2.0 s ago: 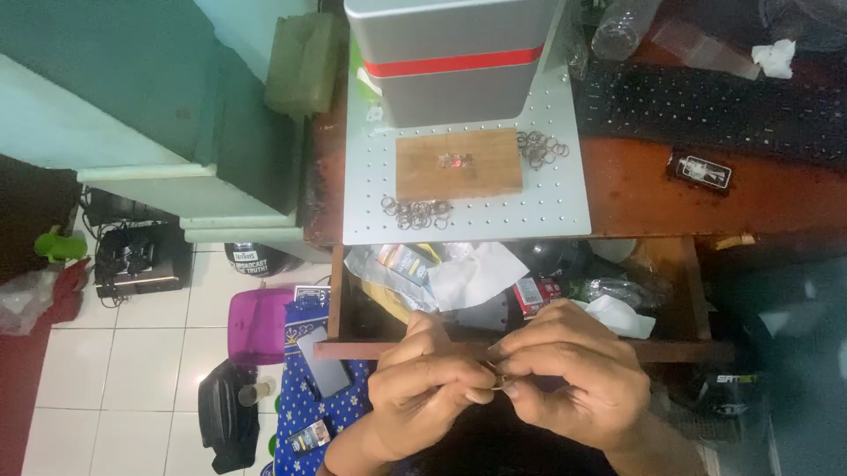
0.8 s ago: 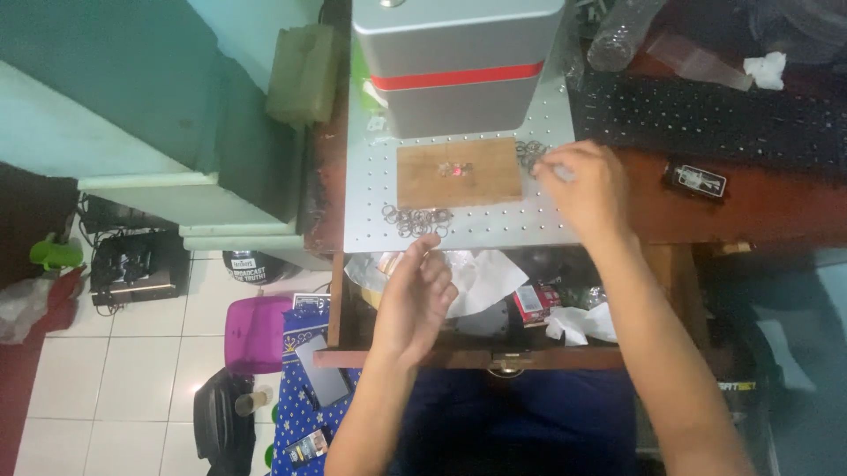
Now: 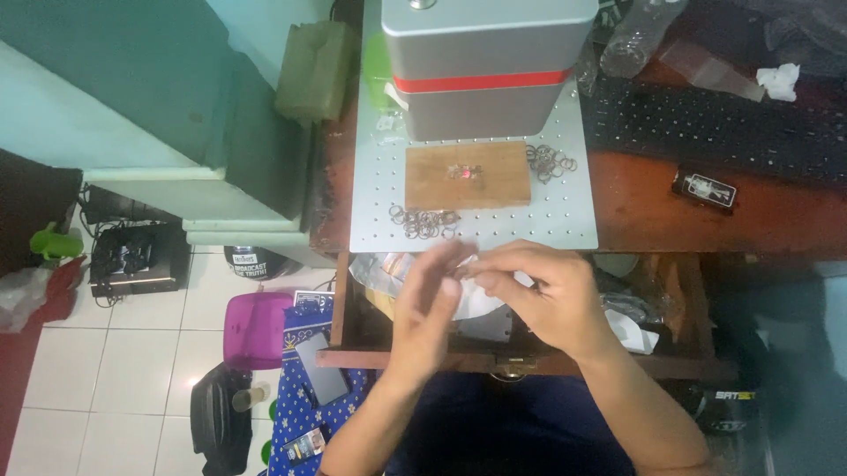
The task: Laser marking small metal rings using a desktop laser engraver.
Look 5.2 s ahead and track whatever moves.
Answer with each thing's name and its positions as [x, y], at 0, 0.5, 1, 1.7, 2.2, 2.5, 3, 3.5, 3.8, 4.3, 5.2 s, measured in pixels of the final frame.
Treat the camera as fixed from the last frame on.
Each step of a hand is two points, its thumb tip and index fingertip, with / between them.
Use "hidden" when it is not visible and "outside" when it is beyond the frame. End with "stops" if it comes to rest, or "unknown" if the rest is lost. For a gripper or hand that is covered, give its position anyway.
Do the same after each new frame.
small metal ring: [466, 268] [487, 347] [501, 362] [499, 355] [504, 356] [506, 375] [506, 378] [515, 386] [513, 389] [513, 394] [504, 315]
left hand: [454, 284]/[460, 240] [471, 342]/[482, 351] [497, 358]/[509, 359] [493, 348]/[503, 373] [499, 350]/[509, 355] [490, 370]/[500, 365] [492, 378]/[497, 371] [498, 380]/[502, 380] [494, 389]/[504, 390] [491, 389]/[503, 389] [492, 311]/[497, 317]
right hand: [477, 276]/[467, 270] [500, 367]/[501, 334] [512, 373]/[502, 358] [509, 372]/[503, 347] [505, 371]/[508, 351] [510, 384]/[515, 369] [500, 389]/[508, 367] [529, 385]/[526, 372] [527, 392]/[525, 381] [531, 392]/[529, 380] [508, 322]/[512, 298]

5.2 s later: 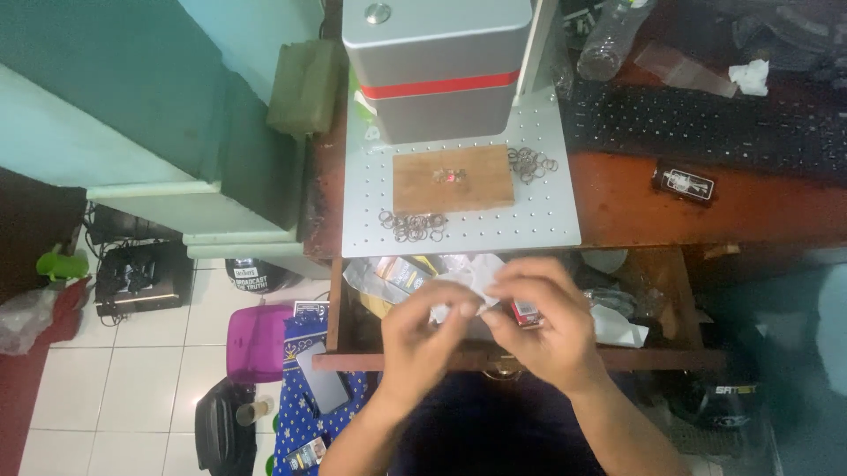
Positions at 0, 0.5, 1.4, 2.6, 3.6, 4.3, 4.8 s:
small metal ring: [483, 307] [457, 212] [451, 176] stops
left hand: [471, 303]/[477, 310] [447, 210]/[441, 216] [445, 177]/[444, 175] [441, 180]/[444, 174] stops
right hand: [486, 313]/[490, 290] [473, 206]/[477, 201] [458, 174]/[457, 171] stops

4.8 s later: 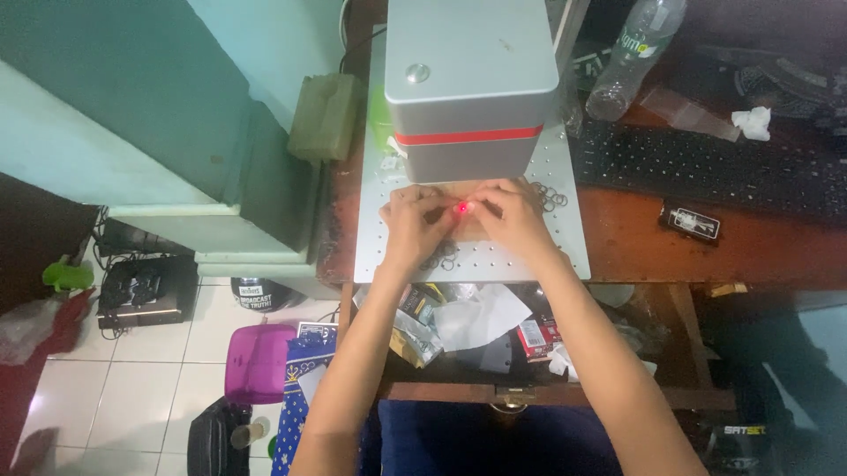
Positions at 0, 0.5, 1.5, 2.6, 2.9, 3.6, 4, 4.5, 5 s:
small metal ring: [462, 208] [462, 208] [498, 351] [550, 199] hidden hidden hidden hidden hidden
left hand: [457, 212]/[457, 207] [460, 212]/[459, 207] [497, 361]/[498, 350] [410, 274]/[393, 243] [422, 275]/[395, 232] [420, 267]/[399, 232] [426, 271]/[398, 231] [425, 264]/[397, 231] [425, 264]/[398, 234]
right hand: [470, 206]/[470, 203] [472, 205]/[475, 203] [504, 347]/[506, 339] [555, 198]/[557, 189] [436, 284]/[438, 250] [441, 257]/[437, 249] [447, 260]/[441, 251] [448, 258]/[445, 254] [466, 255]/[462, 257]

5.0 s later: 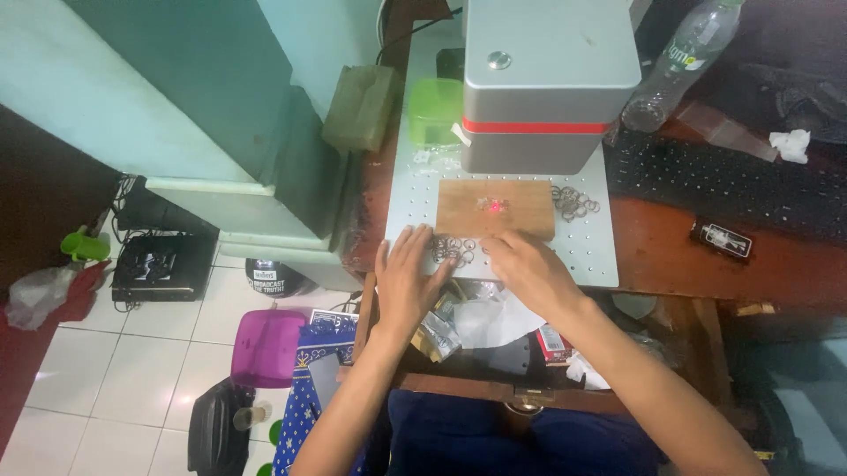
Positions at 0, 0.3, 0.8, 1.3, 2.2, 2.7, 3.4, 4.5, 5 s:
small bunch of metal rings: [482, 247] [485, 247] [478, 214] [458, 194] stops
small bunch of metal rings: hidden hidden hidden hidden [488, 250] [492, 250] [497, 254] stops
right hand: [497, 256]/[493, 258] [500, 259]/[500, 263] [478, 224]/[474, 213] [471, 193]/[464, 185] [481, 267]/[487, 251] [495, 261]/[491, 252] [491, 267]/[490, 249] [508, 267]/[500, 252] [506, 260]/[504, 256]

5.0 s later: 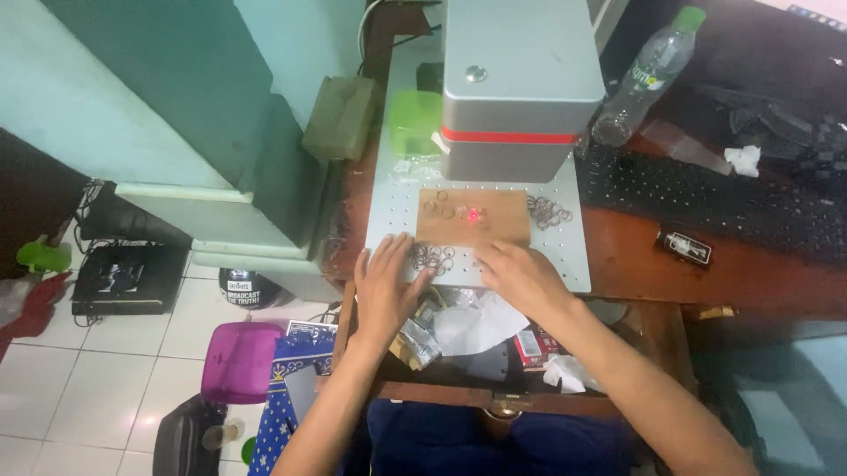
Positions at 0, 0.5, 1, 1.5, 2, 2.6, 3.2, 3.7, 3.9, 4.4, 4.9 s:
small bunch of metal rings: [482, 263] [481, 245] [440, 206] [445, 216] [445, 216] [445, 216] [445, 216] [445, 216] [445, 216] [445, 216] hidden
small metal ring: hidden hidden hidden hidden hidden hidden [451, 255] [447, 256] [451, 259] [451, 257] [447, 235]
left hand: [436, 272]/[413, 239] [435, 271]/[413, 239] [435, 272]/[413, 239] [436, 271]/[412, 238] [434, 272]/[412, 238] [436, 273]/[415, 239] [432, 275]/[404, 231] [427, 274]/[426, 261] [423, 272]/[423, 259] stops
right hand: [484, 267]/[482, 263] [482, 254]/[471, 245] [441, 219]/[432, 204] [462, 210]/[460, 207] [450, 226]/[450, 208] [451, 290]/[447, 270] [453, 260]/[458, 261] [452, 261]/[456, 262] [452, 262]/[459, 262] [454, 262]/[458, 265] [444, 237]/[449, 236]

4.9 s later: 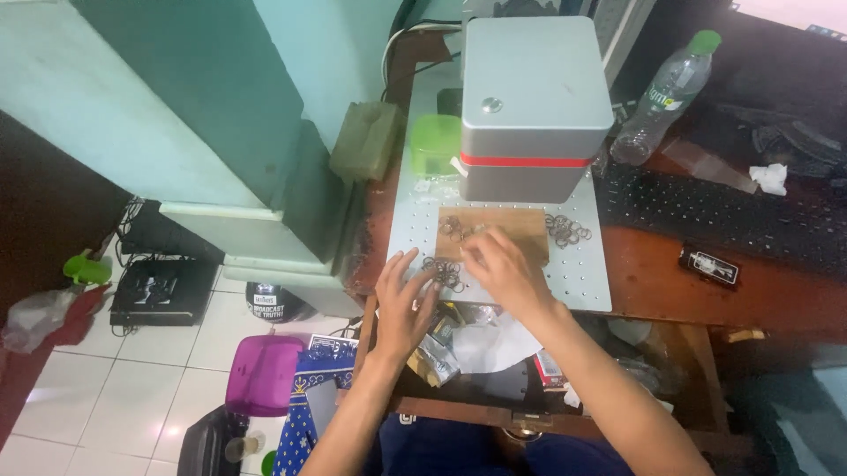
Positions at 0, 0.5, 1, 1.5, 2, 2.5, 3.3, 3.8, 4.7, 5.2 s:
small metal ring: [464, 251] [459, 230] hidden hidden hidden hidden hidden hidden hidden hidden
small metal ring: hidden hidden hidden hidden hidden [497, 219] [481, 251] [486, 266] [495, 275] [495, 276]
left hand: [435, 285]/[436, 270] [436, 284]/[434, 263] [385, 206]/[419, 185] [389, 187]/[428, 170] [395, 180]/[437, 165] [406, 193]/[439, 174] [487, 260]/[486, 248] [484, 261]/[482, 255] [495, 275]/[494, 271] [495, 276]/[494, 272]
right hand: [462, 253]/[466, 252] [460, 229]/[460, 224] [468, 206]/[473, 199] [471, 196]/[464, 183] [482, 201]/[477, 188] [495, 226]/[503, 214] [486, 251]/[486, 241] [489, 271]/[492, 252] [499, 273]/[502, 269] [500, 273]/[501, 271]

